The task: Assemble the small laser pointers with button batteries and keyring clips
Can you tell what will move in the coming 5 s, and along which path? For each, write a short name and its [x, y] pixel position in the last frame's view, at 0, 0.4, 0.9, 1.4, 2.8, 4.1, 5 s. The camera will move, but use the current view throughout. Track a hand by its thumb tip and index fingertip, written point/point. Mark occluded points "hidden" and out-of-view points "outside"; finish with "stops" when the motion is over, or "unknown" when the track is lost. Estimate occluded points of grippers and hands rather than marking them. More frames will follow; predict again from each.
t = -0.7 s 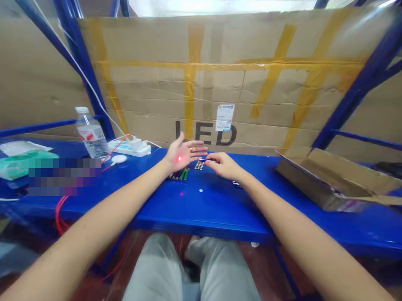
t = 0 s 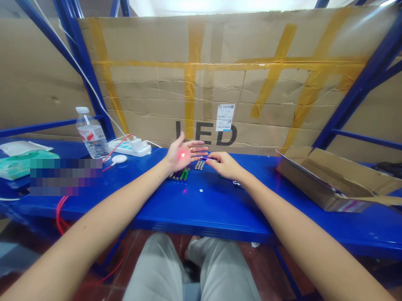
purple laser pointer: [207, 158] [211, 155] [217, 160] [212, 163] [199, 158] [197, 156] [208, 158]
left hand: [184, 130]/[205, 143] [191, 133]/[203, 144] [190, 147]/[194, 148] [190, 151]/[193, 150] [185, 153]/[189, 154] [188, 168]/[191, 170] [206, 178]/[207, 175]
right hand: [206, 160]/[203, 164] [209, 158]/[208, 160] [220, 163]/[216, 162] [217, 164]/[215, 163] [204, 158]/[200, 159] [204, 163]/[201, 169] [219, 149]/[216, 153]

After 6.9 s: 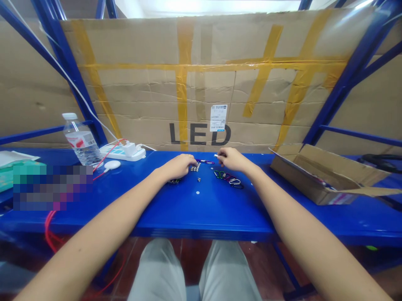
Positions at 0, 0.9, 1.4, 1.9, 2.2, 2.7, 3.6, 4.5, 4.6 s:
green laser pointer body: [219, 157] [206, 163] [206, 166] stops
button battery: hidden hidden [196, 174] [202, 167] [203, 168] [203, 168] hidden hidden hidden
button battery: hidden hidden hidden hidden hidden hidden [195, 173] [204, 168] [201, 166]
left hand: [186, 165]/[197, 167] [194, 173]/[198, 177] [193, 176]/[196, 178] [201, 166]/[204, 165] [204, 169]/[204, 168] [202, 169]/[204, 167] [192, 174]/[195, 176] [201, 167]/[204, 168] [198, 165]/[202, 166]
right hand: [217, 157]/[218, 160] [205, 166]/[205, 163] [207, 172]/[205, 168] stops

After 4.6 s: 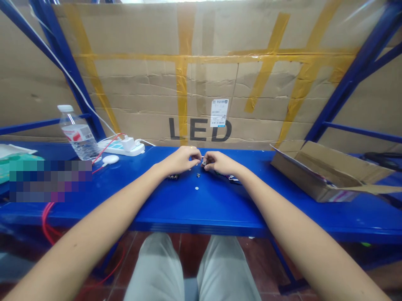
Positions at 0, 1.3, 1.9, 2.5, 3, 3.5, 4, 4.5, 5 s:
green laser pointer body: [204, 163] [204, 165] [202, 161] [194, 149] [200, 154] [201, 156] [201, 159] stops
small silver end cap: [199, 175] [199, 175] [199, 175] [198, 174] [204, 153] [205, 156] [205, 159] stops
left hand: [198, 160]/[202, 162] [201, 163]/[204, 163] [202, 162]/[202, 160] [196, 147]/[196, 145] [201, 156]/[204, 155] [202, 155]/[202, 157] [202, 159]/[203, 159] [201, 161]/[204, 160] [203, 162]/[205, 162]
right hand: [207, 169]/[205, 164] [204, 171]/[203, 164] [200, 167]/[203, 162] [199, 174]/[200, 174] [206, 155]/[207, 154] [204, 157]/[207, 164] [207, 161]/[210, 167] [205, 163]/[211, 170] [205, 162]/[214, 169]

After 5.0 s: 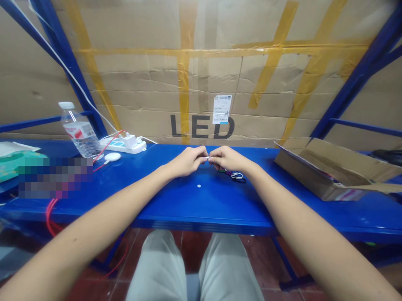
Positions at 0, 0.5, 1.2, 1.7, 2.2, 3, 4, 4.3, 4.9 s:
right hand: [207, 160]/[216, 167] [207, 161]/[213, 167] [210, 156]/[214, 162] [210, 158]/[215, 164] [210, 160]/[216, 166] [208, 161]/[214, 168] [210, 159]/[217, 166] [210, 159]/[217, 165] [210, 154]/[225, 159]

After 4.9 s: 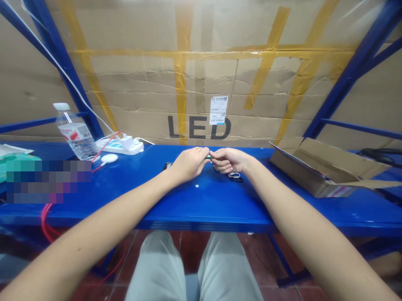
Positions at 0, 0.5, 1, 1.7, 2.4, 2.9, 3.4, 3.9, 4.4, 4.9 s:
right hand: [208, 154]/[222, 159] [210, 160]/[219, 164] [210, 160]/[214, 164] [213, 162]/[215, 166] [208, 162]/[214, 167] stops

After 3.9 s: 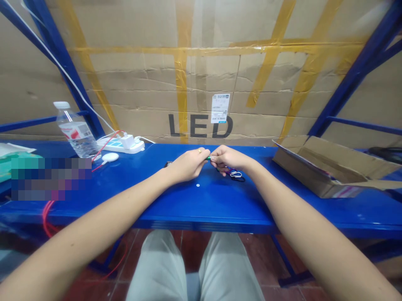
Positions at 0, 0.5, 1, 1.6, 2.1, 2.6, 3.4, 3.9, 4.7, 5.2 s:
green laser pointer body: [208, 158] [208, 157] [206, 156] [205, 157] [205, 157] [206, 154] [200, 151] stops
small silver end cap: [211, 158] [211, 157] [209, 156] [209, 157] [209, 157] [210, 154] [204, 153] [206, 153] stops
left hand: [204, 160]/[205, 164] [204, 159]/[205, 165] [207, 157]/[207, 160] [206, 158]/[206, 162] [206, 158]/[207, 160] [205, 155]/[205, 157] [199, 152]/[200, 153] [200, 153]/[201, 154] [203, 156]/[205, 155] [200, 152]/[200, 150]
right hand: [206, 162]/[216, 165] [207, 161]/[217, 165] [206, 161]/[217, 165] [206, 162]/[216, 166] [205, 161]/[214, 166] [215, 150]/[215, 155] [210, 157]/[209, 156] [209, 152]/[209, 154] [207, 157]/[206, 155] [210, 152]/[207, 148]

